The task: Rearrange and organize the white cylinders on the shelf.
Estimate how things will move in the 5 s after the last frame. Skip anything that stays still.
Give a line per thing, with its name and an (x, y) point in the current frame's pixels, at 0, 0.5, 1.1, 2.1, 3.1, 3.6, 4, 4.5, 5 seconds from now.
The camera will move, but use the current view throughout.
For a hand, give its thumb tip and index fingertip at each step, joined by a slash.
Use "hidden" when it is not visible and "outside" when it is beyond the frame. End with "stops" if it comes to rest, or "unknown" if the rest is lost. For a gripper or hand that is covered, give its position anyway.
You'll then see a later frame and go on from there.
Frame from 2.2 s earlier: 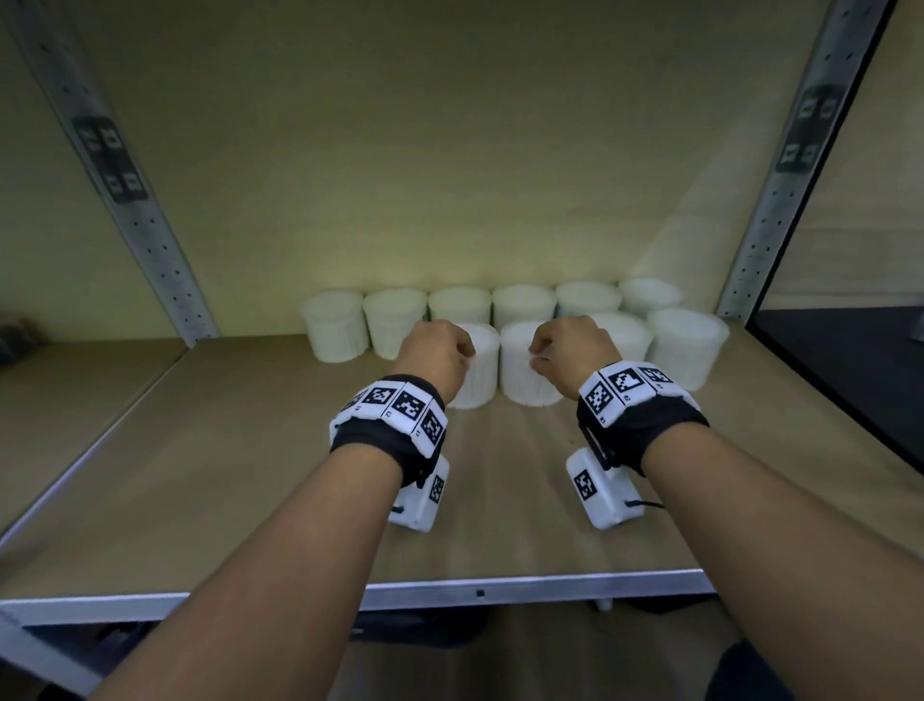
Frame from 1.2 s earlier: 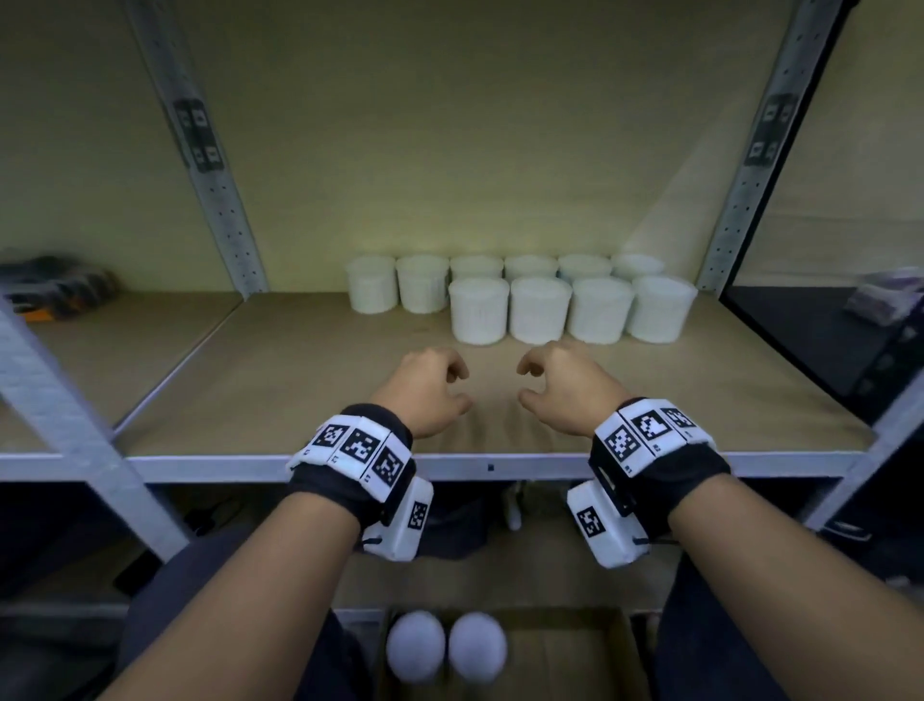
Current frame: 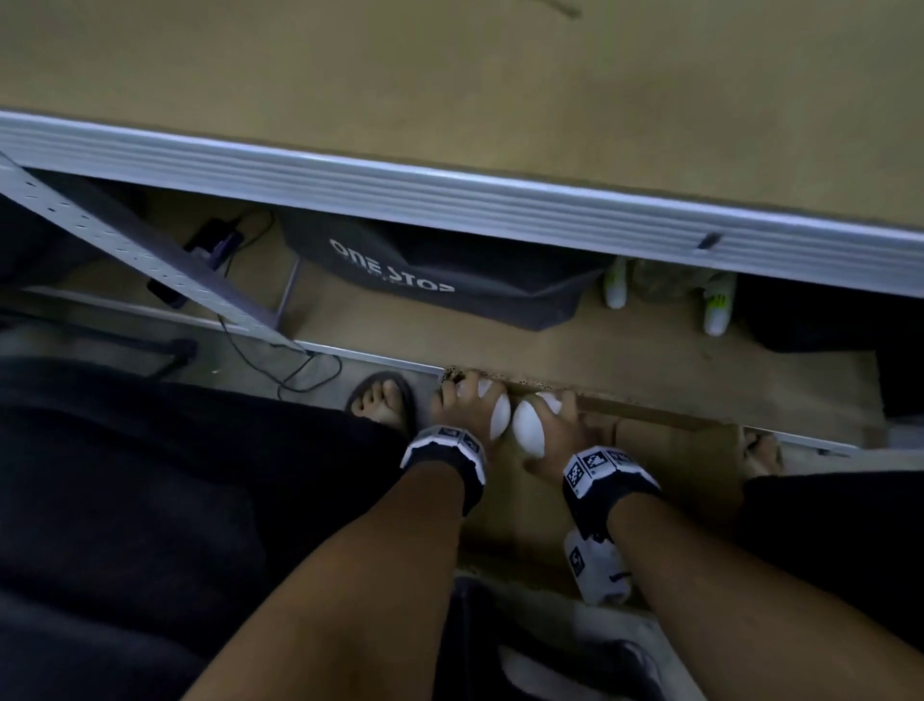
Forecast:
white cylindrical tub: (492, 412) (502, 419) (662, 431) (894, 1) outside outside outside outside outside
white cylindrical tub: (534, 425) (545, 428) (745, 425) outside outside outside outside outside outside
left hand: (499, 450)/(490, 413) (507, 441)/(506, 385) (630, 457)/(649, 308) (922, 53)/outside outside outside outside outside outside
right hand: (525, 469)/(530, 401) (534, 462)/(538, 400) (695, 483)/(709, 333) outside outside outside outside outside outside

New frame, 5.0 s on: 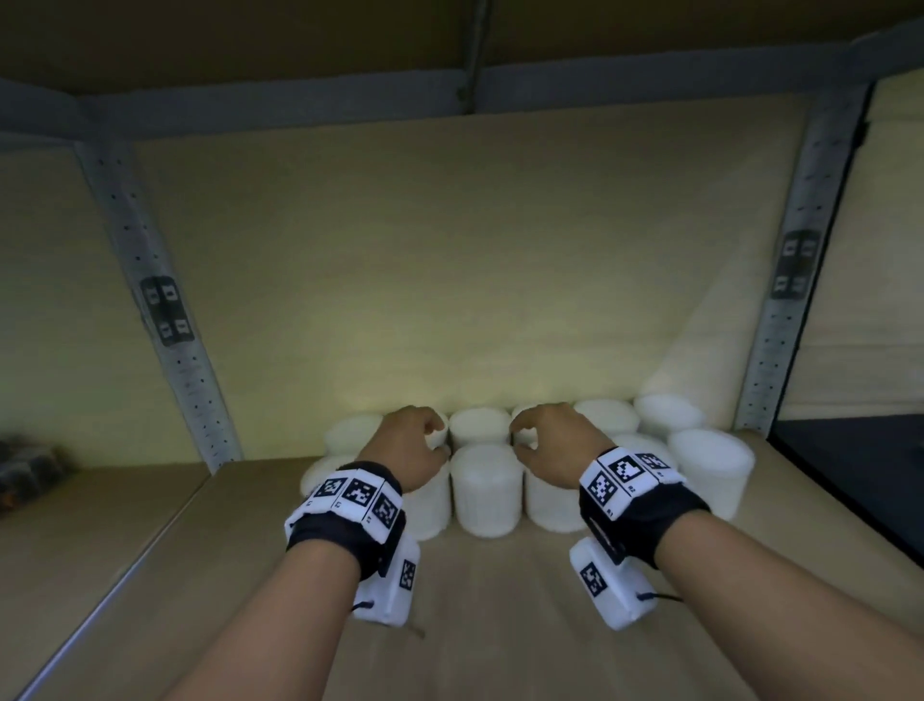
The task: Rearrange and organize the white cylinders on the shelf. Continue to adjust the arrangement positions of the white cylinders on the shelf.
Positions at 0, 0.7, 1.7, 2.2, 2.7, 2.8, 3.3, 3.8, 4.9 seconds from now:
white cylindrical tub: (645, 449) (643, 483) stops
left hand: (449, 444)/(442, 423) (667, 459)/(638, 434) stops
right hand: (516, 445)/(510, 428) (696, 455)/(707, 440) (706, 465)/(703, 444) (690, 452)/(718, 445) (723, 456)/(705, 436) (724, 455)/(698, 434) (685, 453)/(713, 437) (723, 451)/(692, 435) (683, 452)/(714, 438)

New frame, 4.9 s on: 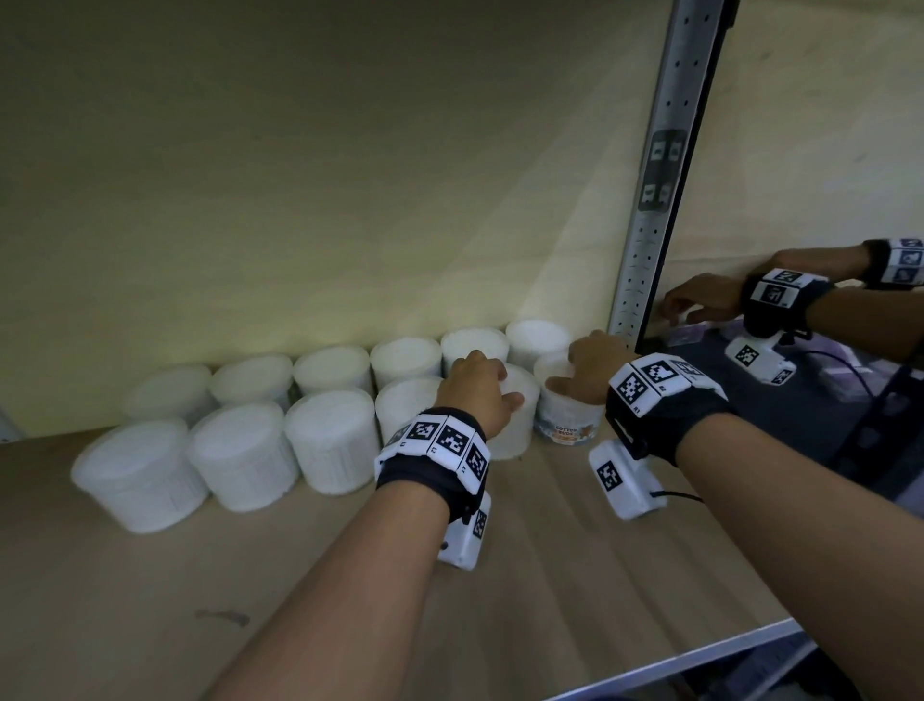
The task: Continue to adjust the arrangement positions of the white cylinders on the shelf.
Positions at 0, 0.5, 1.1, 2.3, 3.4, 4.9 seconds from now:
white cylindrical tub: (510, 415) (509, 415) (508, 416) (508, 417) (510, 414) (557, 503)
white cylindrical tub: (569, 402) (569, 401) (569, 401) (571, 400) (570, 400) (641, 488)
left hand: (520, 390)/(501, 369) (520, 391)/(502, 369) (511, 397)/(509, 374) (492, 400)/(517, 368) (528, 387)/(499, 372) (589, 482)/(563, 444)
right hand: (544, 379)/(577, 362) (568, 379)/(562, 347) (568, 386)/(557, 357) (571, 384)/(556, 356) (572, 383)/(559, 354) (637, 462)/(620, 417)

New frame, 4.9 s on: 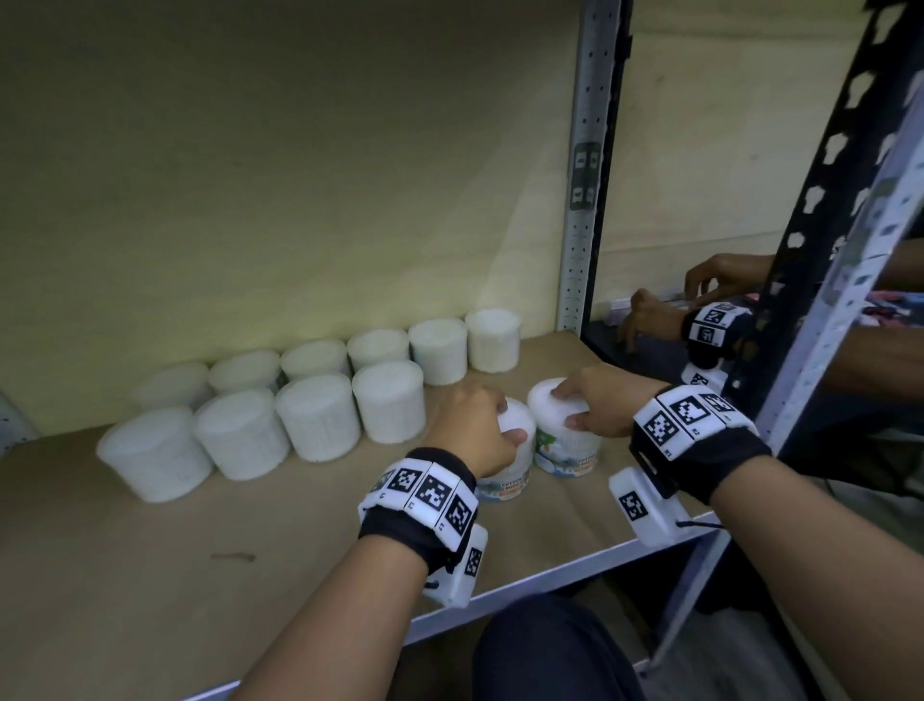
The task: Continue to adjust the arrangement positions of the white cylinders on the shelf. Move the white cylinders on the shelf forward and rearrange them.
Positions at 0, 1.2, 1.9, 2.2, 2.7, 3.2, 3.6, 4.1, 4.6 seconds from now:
white cylindrical tub: (319, 416) (319, 416) (330, 419) (335, 419) stops
white cylindrical tub: (390, 400) (390, 400) (398, 402) (408, 405) stops
white cylindrical tub: (504, 451) (522, 511) stops
white cylindrical tub: (564, 429) (605, 419) stops
left hand: (523, 428)/(505, 401) (518, 442)/(509, 411) (329, 391)/(314, 370) (334, 391)/(322, 375) stops
right hand: (562, 411)/(552, 379) (565, 438)/(554, 396) (375, 380)/(388, 359) (364, 391)/(392, 364) (377, 394)/(383, 361) (367, 381)/(385, 357) (379, 389)/(381, 359) (369, 384)/(389, 359) (384, 388)/(380, 361)

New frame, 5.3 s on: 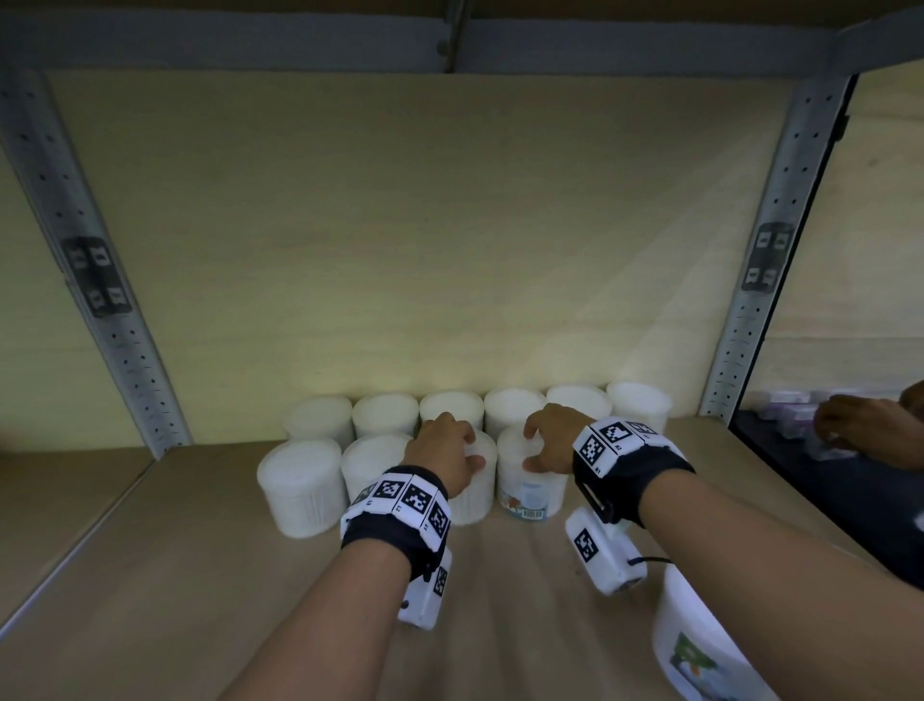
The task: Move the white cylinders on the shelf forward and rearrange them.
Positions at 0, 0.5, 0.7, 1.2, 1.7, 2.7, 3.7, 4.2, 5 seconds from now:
left hand: (482, 453)/(470, 435) (481, 454)/(470, 435) (482, 454)/(471, 435) (482, 453)/(471, 434) (481, 454)/(472, 435) (453, 462)/(486, 436) (476, 435)/(462, 417) (477, 455)/(474, 428) (477, 461)/(473, 429)
right hand: (524, 457)/(532, 430) (525, 452)/(539, 435) (525, 455)/(537, 433) (522, 447)/(537, 427) (523, 456)/(532, 425) (543, 460)/(533, 438) (544, 458)/(536, 428) stops

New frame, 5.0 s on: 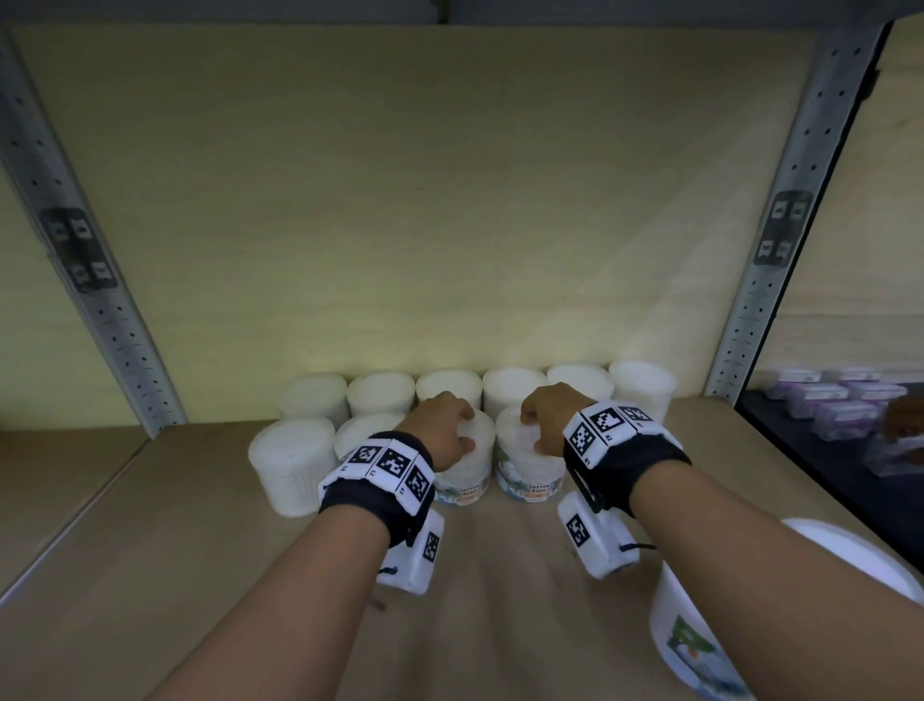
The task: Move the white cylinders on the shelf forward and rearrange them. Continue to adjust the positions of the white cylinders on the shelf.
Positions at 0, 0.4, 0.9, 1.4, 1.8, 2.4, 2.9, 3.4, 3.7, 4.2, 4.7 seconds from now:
white cylindrical tub: (463, 461) (464, 461) (464, 461) (459, 485) (457, 548) (480, 639) (497, 652) (492, 640) stops
white cylindrical tub: (528, 457) (528, 456) (529, 456) (530, 481) (546, 543) (588, 627) (609, 643) stops
white cylindrical tub: (361, 437) (361, 437) (361, 437) (361, 437) (361, 437) (361, 437) (361, 437) (361, 437) (361, 437) (376, 461) (377, 462)
left hand: (473, 440)/(469, 407) (482, 439)/(463, 411) (479, 443)/(466, 411) (476, 470)/(466, 433) (479, 538)/(468, 486) (516, 632)/(500, 557) (537, 648)/(516, 570) (445, 565)/(453, 518) (340, 469)/(338, 438) (321, 449)/(310, 421) (320, 450)/(311, 423)
right hand: (544, 430)/(534, 412) (543, 432)/(534, 410) (541, 432)/(530, 409) (537, 461)/(530, 434) (561, 525)/(547, 491) (601, 628)/(571, 552) (628, 649)/(588, 571) (529, 547)/(506, 517) (413, 449)/(408, 435) (357, 449)/(385, 420) (369, 451)/(370, 411)

